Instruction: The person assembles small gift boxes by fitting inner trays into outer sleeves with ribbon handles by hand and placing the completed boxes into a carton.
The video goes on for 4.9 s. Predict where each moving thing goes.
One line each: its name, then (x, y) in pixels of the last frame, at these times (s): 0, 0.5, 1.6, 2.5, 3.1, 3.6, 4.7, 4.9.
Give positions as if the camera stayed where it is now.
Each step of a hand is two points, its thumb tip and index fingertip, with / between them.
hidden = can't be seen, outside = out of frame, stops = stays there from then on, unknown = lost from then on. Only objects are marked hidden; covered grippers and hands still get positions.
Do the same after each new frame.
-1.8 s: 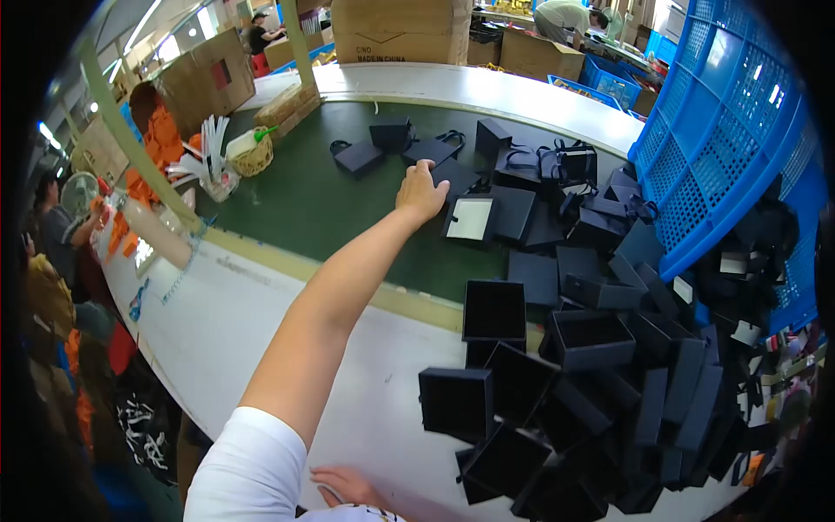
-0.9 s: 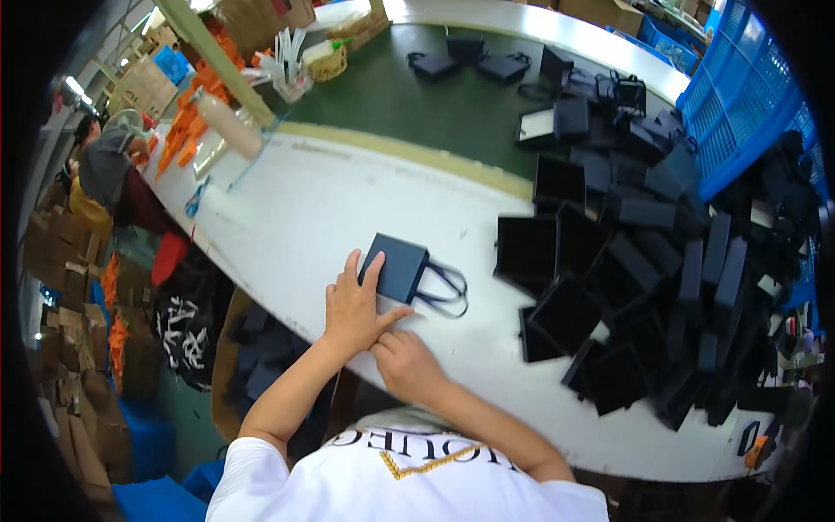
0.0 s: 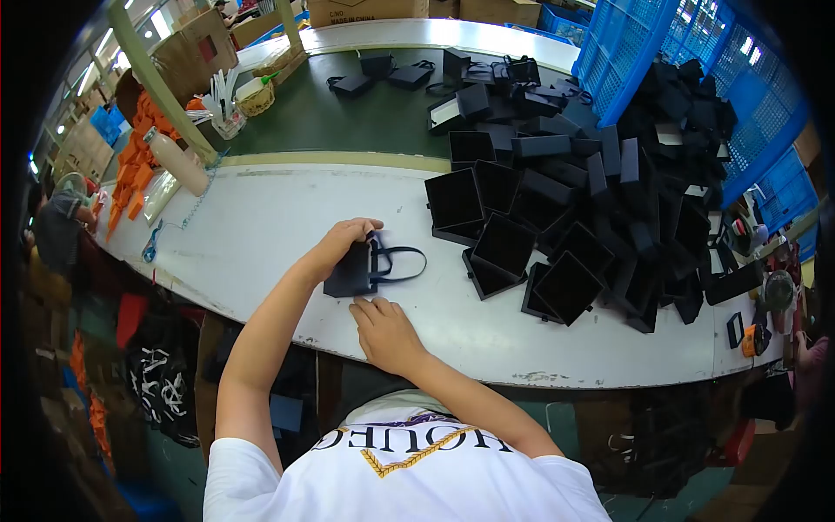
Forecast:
navy box sleeve with ribbon handles: (350, 268) (333, 272) (318, 306) (321, 303) (324, 316) (342, 323) hidden hidden
black inner tray: (454, 200) (454, 200) (350, 260) (363, 271) (360, 291) hidden hidden hidden
left hand: (363, 235)/(370, 242) (334, 305)/(311, 294) (329, 341)/(305, 340) (329, 339)/(307, 335) (330, 348)/(314, 325) (363, 348)/(323, 306) (299, 306)/(290, 299) (297, 306)/(290, 298)
right hand: (364, 332)/(356, 309) (379, 325)/(372, 309) (371, 263)/(376, 230) (384, 271)/(386, 236) (385, 289)/(372, 257) (347, 316)/(350, 285) (498, 75)/(505, 51) (499, 75)/(521, 49)

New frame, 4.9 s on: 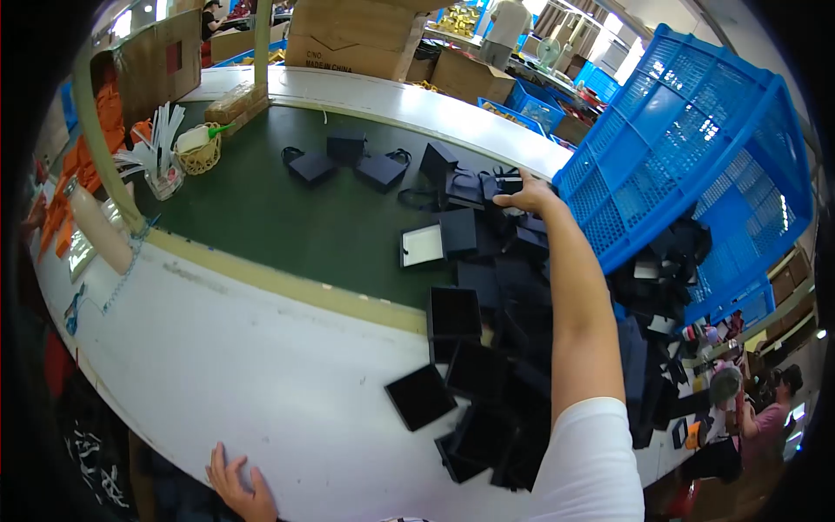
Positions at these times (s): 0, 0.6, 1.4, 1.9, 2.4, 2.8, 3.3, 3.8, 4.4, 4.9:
navy box sleeve with ribbon handles: hidden hidden (275, 362) (251, 484) (330, 504) (326, 502) (335, 519) (318, 510) (308, 518) (298, 513)
navy box sleeve with ribbon handles: hidden hidden (314, 306) (282, 416) stops
navy box sleeve with ribbon handles: hidden hidden (304, 283) (255, 345) stops
navy box sleeve with ribbon handles: hidden hidden (364, 306) (341, 388) (362, 395) stops
black inner tray: (483, 437) (483, 437) (483, 437) (483, 437) (483, 437) (483, 437) (479, 450) (475, 462) (332, 477) (351, 481)
left hand: (250, 472)/(241, 464) (250, 466)/(241, 455) (267, 474)/(218, 455) (276, 489)/(213, 456) (338, 517)/(340, 503) (350, 480)/(339, 463) outside/(328, 520) outside outside outside
right hand: (494, 202)/(523, 167) (476, 193)/(495, 193) (310, 345)/(325, 298) (357, 458)/(349, 439) outside/(418, 521) (483, 470)/(482, 463) (480, 461)/(451, 452) (463, 435)/(462, 427) (349, 460)/(355, 439) (373, 466)/(380, 437)

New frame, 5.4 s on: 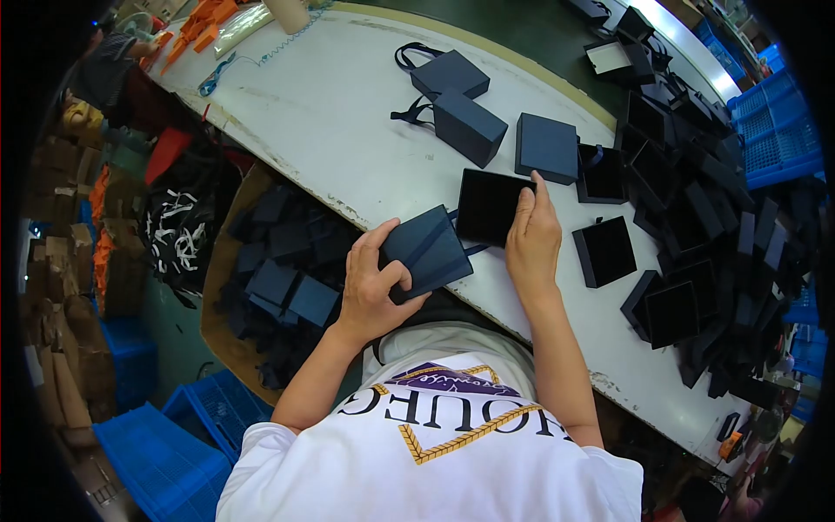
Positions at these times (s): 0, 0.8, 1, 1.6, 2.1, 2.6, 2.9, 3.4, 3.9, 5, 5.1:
navy box sleeve with ribbon handles: (427, 252) (437, 258) (309, 263) hidden hidden hidden hidden hidden hidden hidden hidden
navy box sleeve with ribbon handles: (470, 127) (470, 127) (470, 127) (478, 129) (463, 229) (462, 251) (467, 252) (442, 253) (456, 264) hidden hidden
black inner tray: (604, 252) (604, 252) (604, 252) (604, 252) (604, 252) (566, 247) (541, 221) (491, 241) (495, 239) hidden hidden
left hand: (417, 292)/(397, 287) (450, 294)/(424, 253) (336, 282)/(289, 263) (447, 126)/(443, 112) (473, 263)/(449, 221) (448, 289)/(451, 264) (454, 285)/(452, 269) (432, 289)/(436, 264) (457, 301)/(442, 279) (388, 127)/(360, 104) (441, 89)/(389, 64)
right hand: (522, 191)/(532, 174) (448, 226)/(446, 208) (434, 254)/(436, 207) (485, 159)/(504, 115) (482, 262)/(497, 265) (598, 247)/(597, 240) (575, 211)/(582, 189) (517, 230)/(521, 196) (495, 220)/(490, 206) (503, 256)/(500, 238) (504, 255)/(501, 239)

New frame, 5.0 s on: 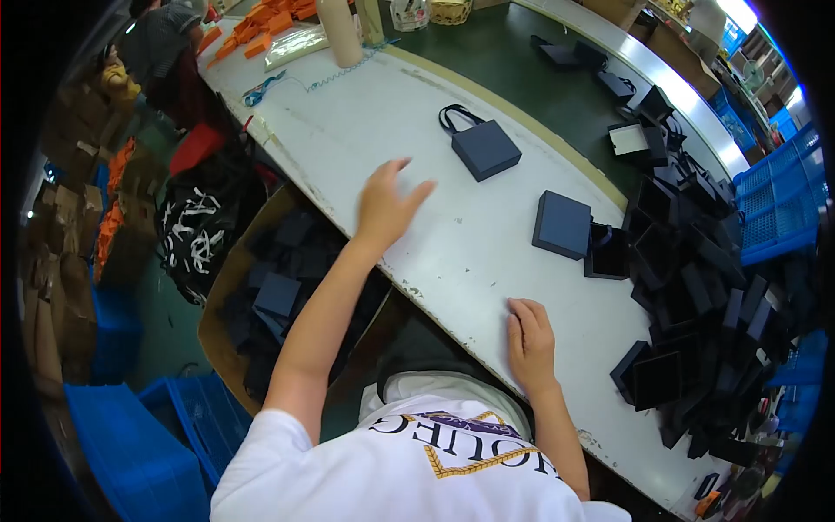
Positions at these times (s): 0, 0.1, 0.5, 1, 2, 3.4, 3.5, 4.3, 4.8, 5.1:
navy box sleeve with ribbon handles: (485, 149) (485, 149) (484, 212) (480, 269) (422, 270) (420, 316) (425, 323) (290, 266) hidden hidden
black inner tray: (607, 251) (607, 251) (607, 251) (607, 251) (601, 268) (471, 312) (476, 323) hidden hidden hidden
left hand: (429, 187)/(406, 159) (479, 158)/(435, 124) (476, 205)/(471, 160) (472, 296)/(470, 248) (421, 303)/(401, 293) (418, 349)/(402, 329) (419, 356)/(406, 330) (310, 280)/(270, 244) (445, 243)/(437, 223) (440, 242)/(432, 228)
right hand: (513, 318)/(513, 303) (514, 317)/(514, 303) (515, 319)/(518, 302) (476, 328)/(468, 297) (583, 303)/(595, 290) (473, 345)/(462, 281) (479, 354)/(461, 291) (443, 334)/(460, 281) (564, 199)/(562, 174) (613, 161)/(629, 157)

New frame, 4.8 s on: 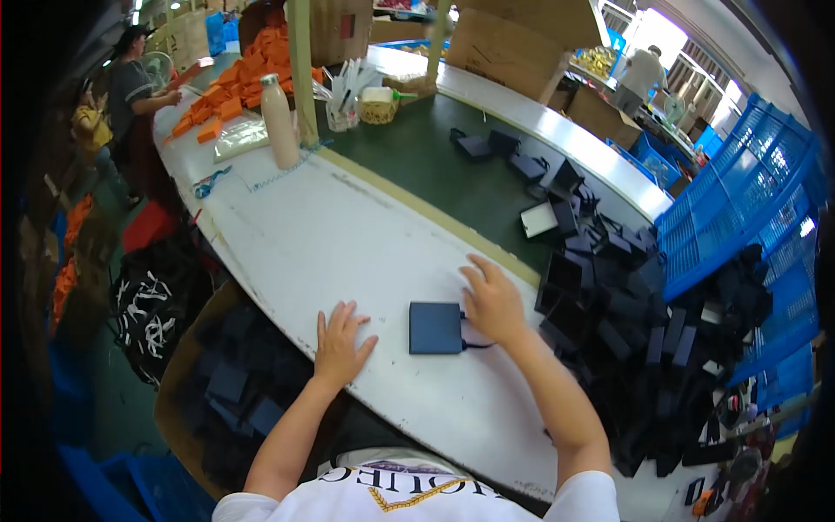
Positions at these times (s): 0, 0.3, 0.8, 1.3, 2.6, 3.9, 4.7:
navy box sleeve with ribbon handles: (436, 328) (436, 328) (436, 328) (436, 328) (430, 335) (420, 389) (275, 405)
black inner tray: (564, 274) (562, 282) (560, 295) (473, 407) (493, 437) (472, 397) hidden
left hand: (372, 339)/(365, 322) (368, 338)/(361, 326) (369, 339)/(361, 328) (399, 318)/(393, 299) (420, 360)/(412, 346) (402, 418)/(393, 394) (296, 426)/(259, 415)
right hand: (471, 292)/(467, 271) (524, 243)/(540, 236) (555, 295)/(563, 246) (456, 429)/(480, 378) (499, 474)/(493, 414) (473, 422)/(479, 375) (416, 398)/(434, 354)

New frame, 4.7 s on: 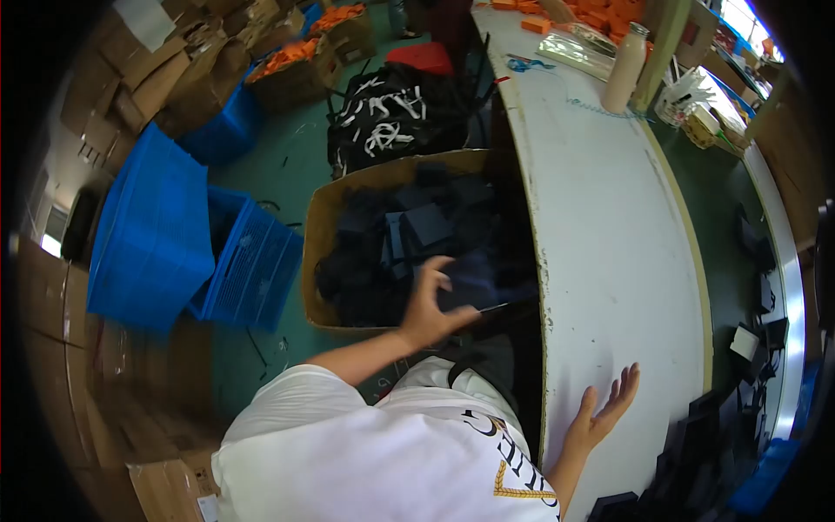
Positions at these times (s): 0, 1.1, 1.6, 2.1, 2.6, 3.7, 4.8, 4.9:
navy box sleeve with ribbon handles: hidden (754, 426) (754, 426) (754, 426) (751, 424) (746, 435) (653, 315) (651, 308)
navy box sleeve with ribbon handles: hidden (760, 437) (760, 437) (760, 437) (760, 437) (749, 431) (658, 277) (648, 268)
left hand: (473, 313)/(451, 276) (708, 384)/(724, 381) (725, 405)/(732, 404) (746, 390)/(775, 367) (744, 422)/(757, 413) (737, 451)/(751, 448) (673, 315)/(701, 256) (673, 306)/(688, 255)
right hand: (593, 388)/(637, 369) (582, 389)/(598, 378) (581, 391)/(594, 380) (577, 379)/(586, 373) (588, 383)/(594, 379) (607, 382)/(612, 378) (592, 390)/(594, 390) (591, 390)/(592, 389)

